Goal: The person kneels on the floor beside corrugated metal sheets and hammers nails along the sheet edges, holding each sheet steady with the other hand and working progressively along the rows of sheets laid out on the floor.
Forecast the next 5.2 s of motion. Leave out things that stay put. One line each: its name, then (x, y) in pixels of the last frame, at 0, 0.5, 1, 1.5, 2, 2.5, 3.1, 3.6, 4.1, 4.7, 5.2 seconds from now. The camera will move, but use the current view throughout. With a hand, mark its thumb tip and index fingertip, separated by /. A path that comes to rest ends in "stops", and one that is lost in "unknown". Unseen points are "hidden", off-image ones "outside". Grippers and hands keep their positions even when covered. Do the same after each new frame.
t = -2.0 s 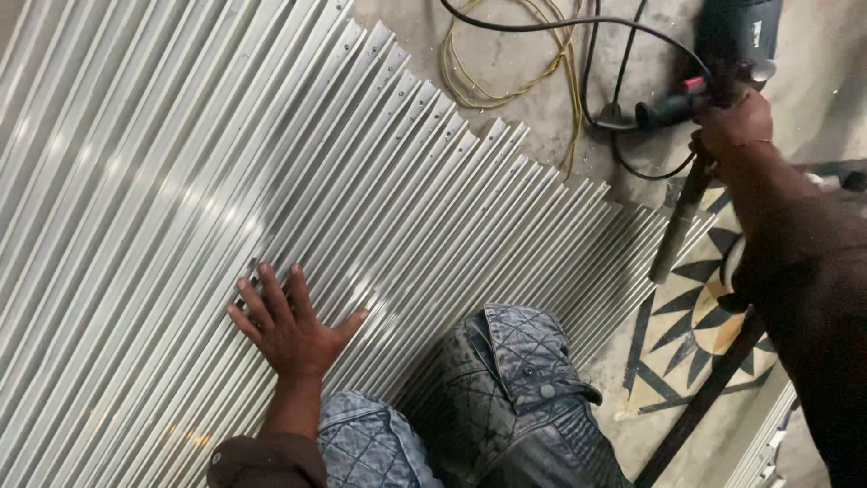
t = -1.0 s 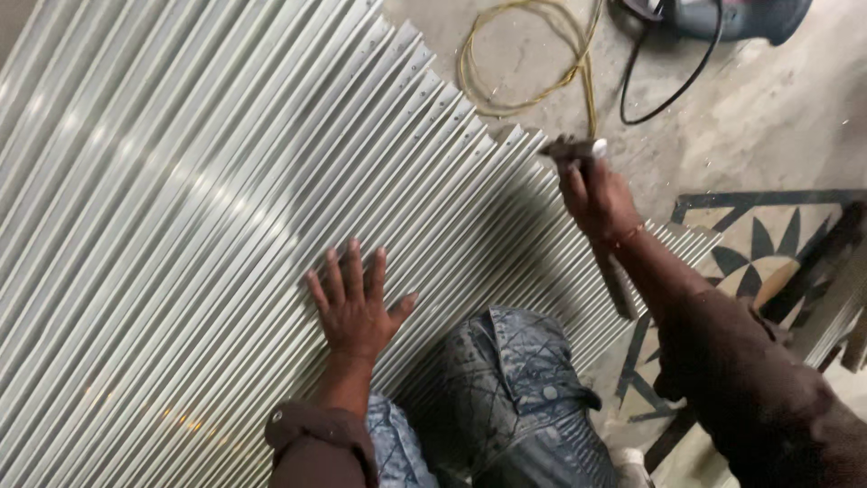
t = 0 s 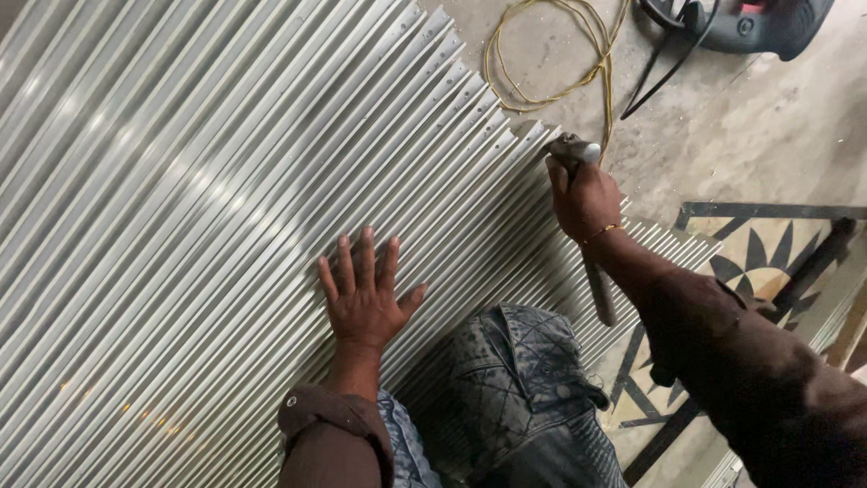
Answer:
metal hammer: (585, 210) (574, 222) (599, 212) (587, 197) (571, 227) (600, 250) (590, 210) (583, 253) (585, 260) (601, 216) (600, 255)
right hand: (550, 163)/(556, 156) (540, 169)/(544, 156) (564, 187)/(562, 172) (560, 193)/(576, 175) (543, 199)/(549, 190) (564, 206)/(567, 191) (565, 202)/(578, 190) (552, 199)/(558, 199) (549, 214)/(556, 204) (577, 208)/(591, 197) (567, 207)/(572, 203)

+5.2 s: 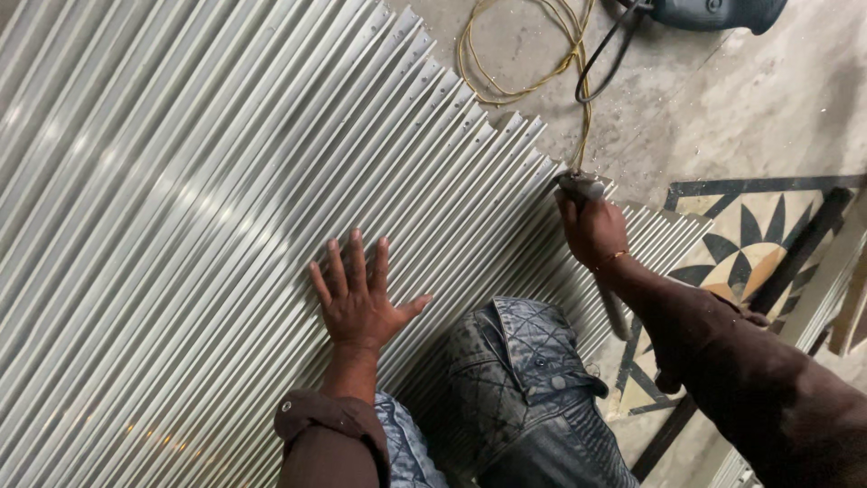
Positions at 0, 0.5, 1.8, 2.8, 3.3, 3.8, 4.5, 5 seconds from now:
metal hammer: (596, 244) (594, 257) (595, 241) (626, 261) (606, 227) (599, 262) (657, 383) hidden
left hand: (429, 295)/(380, 237) (428, 294)/(379, 236) (429, 295)/(380, 237) (433, 310)/(397, 251) (417, 323)/(442, 295) (410, 323)/(442, 296) (432, 317)/(459, 280) (446, 340)/(447, 274)
right hand: (559, 199)/(563, 194) (553, 210)/(556, 202) (566, 219)/(575, 210) (592, 220)/(594, 216) (578, 219)/(593, 209) (570, 214)/(569, 209) (626, 328)/(625, 308) (772, 381)/(763, 370)

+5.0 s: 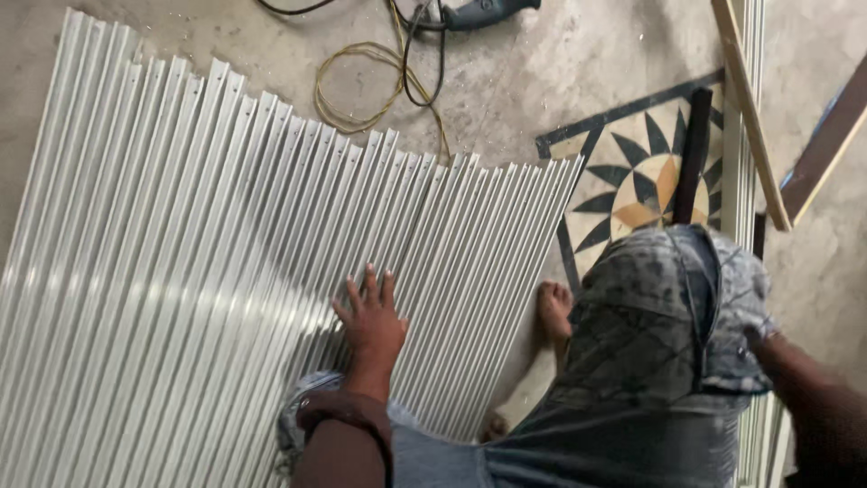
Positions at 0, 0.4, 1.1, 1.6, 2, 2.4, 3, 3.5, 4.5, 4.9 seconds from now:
metal hammer: hidden hidden (625, 202) (602, 174) (605, 170) (604, 170) (603, 171) (608, 192) (604, 172) (604, 166)
left hand: (407, 320)/(387, 266) (472, 300)/(420, 259) (531, 295)/(516, 252) (519, 301)/(516, 266) (522, 299)/(517, 268) (519, 299)/(518, 268) (518, 300)/(517, 269) (518, 300)/(516, 268) (519, 296)/(517, 264) (525, 295)/(518, 263)
right hand: (687, 261)/(683, 256) (609, 199)/(604, 201) (595, 175)/(598, 189) (579, 175)/(579, 166) (580, 175)/(576, 169) (579, 173)/(583, 167) (578, 175)/(587, 165) (571, 176)/(572, 171) (572, 172)/(575, 165) (579, 172)/(578, 158)

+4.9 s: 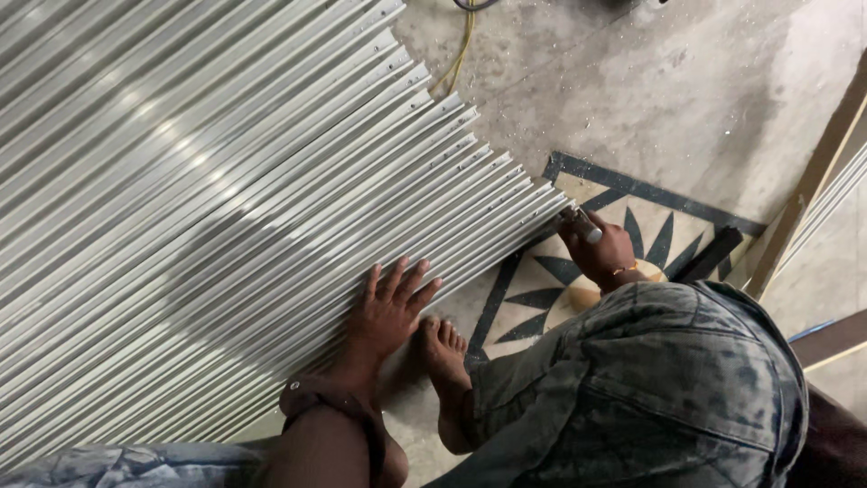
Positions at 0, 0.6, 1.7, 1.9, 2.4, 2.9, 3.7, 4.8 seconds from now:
metal hammer: (592, 241) (579, 261) (586, 232) (587, 234) (588, 226) (576, 253) (582, 225) (578, 236)
right hand: (564, 229)/(573, 215) (557, 217)/(560, 223) (561, 211)/(568, 204) (560, 211)/(569, 204) (565, 220)/(562, 211) (549, 207)/(553, 217) (555, 214)/(561, 206) (544, 201)/(550, 193)

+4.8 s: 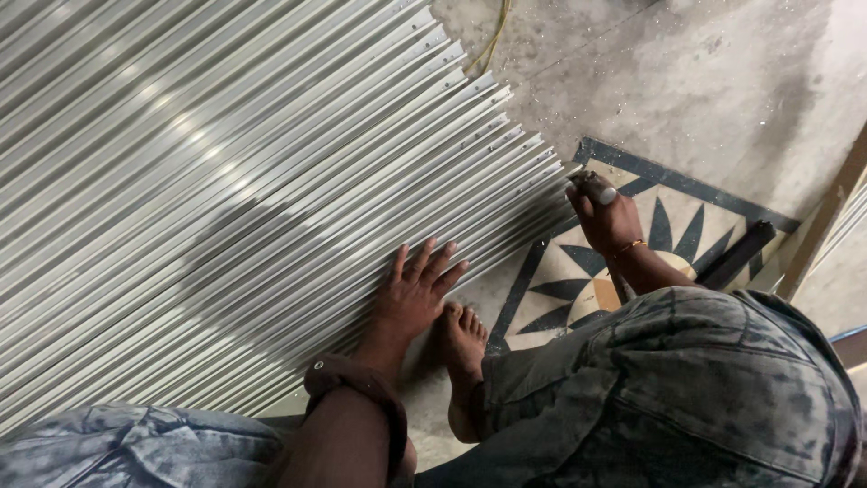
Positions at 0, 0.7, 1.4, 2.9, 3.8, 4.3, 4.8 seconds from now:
metal hammer: (606, 228) (606, 217) (580, 231) (588, 199) (577, 206) (593, 215) (572, 215)
right hand: (572, 192)/(577, 184) (574, 186)/(575, 183) (557, 188)/(560, 196) (564, 188)/(564, 176) (552, 186)/(555, 174) (572, 180)/(573, 182) (547, 194)/(549, 187)

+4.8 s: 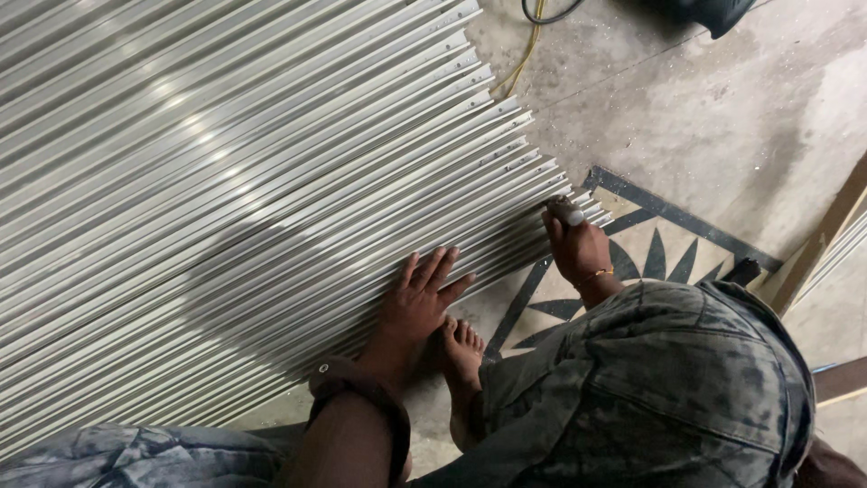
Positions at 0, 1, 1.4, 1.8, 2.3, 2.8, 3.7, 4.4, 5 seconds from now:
metal hammer: (573, 237) (585, 224) (588, 206) (585, 207) (564, 228) (550, 229) (577, 215) (564, 216) (553, 199)
left hand: (458, 305)/(473, 268) (455, 312)/(463, 251) (452, 310)/(463, 254) (455, 312)/(463, 253) (454, 304)/(463, 251) (445, 291)/(462, 251) (449, 298)/(423, 230) stops
right hand: (551, 215)/(553, 209) (560, 194)/(564, 192) (562, 198)/(566, 187) (558, 199)/(564, 183) (549, 188)/(554, 195) (531, 193)/(533, 201) (553, 181)/(556, 170) (547, 178)/(552, 177) (537, 181)/(541, 181)

